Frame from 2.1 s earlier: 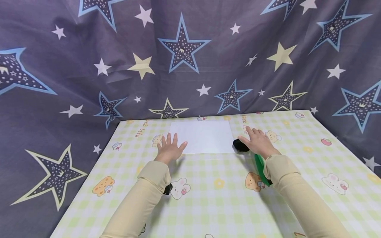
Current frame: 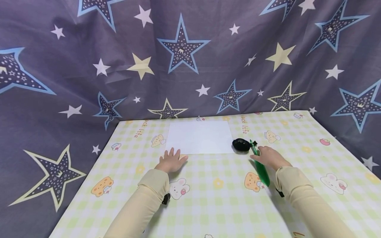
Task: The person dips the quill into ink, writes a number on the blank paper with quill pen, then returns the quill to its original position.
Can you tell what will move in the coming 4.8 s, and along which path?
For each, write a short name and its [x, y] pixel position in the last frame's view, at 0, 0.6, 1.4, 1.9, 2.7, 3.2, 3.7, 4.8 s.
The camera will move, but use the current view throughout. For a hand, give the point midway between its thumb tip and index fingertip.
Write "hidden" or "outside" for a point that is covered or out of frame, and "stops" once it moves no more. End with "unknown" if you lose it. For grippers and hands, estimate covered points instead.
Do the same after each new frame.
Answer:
white sheet of paper: [199, 137] [199, 137] hidden hidden [200, 150] stops
right hand: [249, 151] [249, 159] stops

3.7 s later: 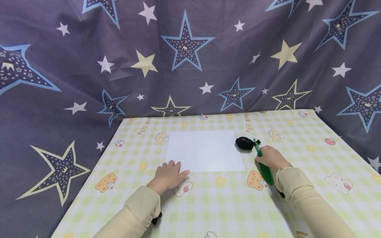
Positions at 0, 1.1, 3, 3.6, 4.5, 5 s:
green feather quill pen: [263, 163] [263, 163] [262, 157] [258, 148] [271, 128] [275, 131]
right hand: [253, 158] [253, 158] [252, 144] [254, 139] [254, 136] [253, 135]

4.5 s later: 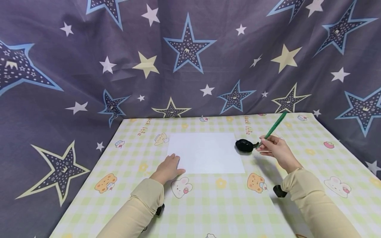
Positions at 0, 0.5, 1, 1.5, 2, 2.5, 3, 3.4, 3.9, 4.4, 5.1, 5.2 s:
green feather quill pen: [271, 130] [275, 134] [273, 135] [272, 136] [269, 135] [270, 133] [270, 124] [263, 118] [252, 115] [241, 114] [230, 117] [230, 117]
right hand: [255, 138] [253, 137] [251, 140] [252, 141] [251, 142] [253, 140] [252, 131] [245, 126] [235, 123] [225, 122] [216, 125] [215, 125]

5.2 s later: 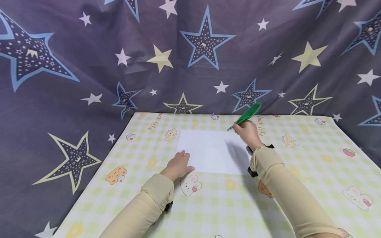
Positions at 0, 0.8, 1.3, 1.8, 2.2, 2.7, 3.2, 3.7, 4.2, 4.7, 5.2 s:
green feather quill pen: [245, 116] [239, 121] [237, 124] [236, 127] [235, 127] [235, 127] [234, 127] [233, 128] stops
right hand: [229, 124] [224, 128] [223, 130] [223, 132] [223, 133] [222, 133] [221, 134] [220, 135] [220, 137] stops

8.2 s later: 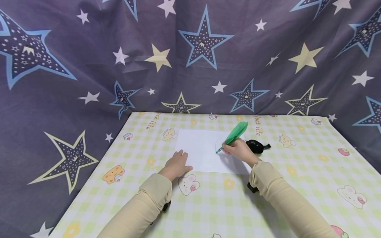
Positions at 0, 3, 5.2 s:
green feather quill pen: [232, 137] [238, 143] [246, 142]
right hand: [218, 145] [224, 154] [233, 154]

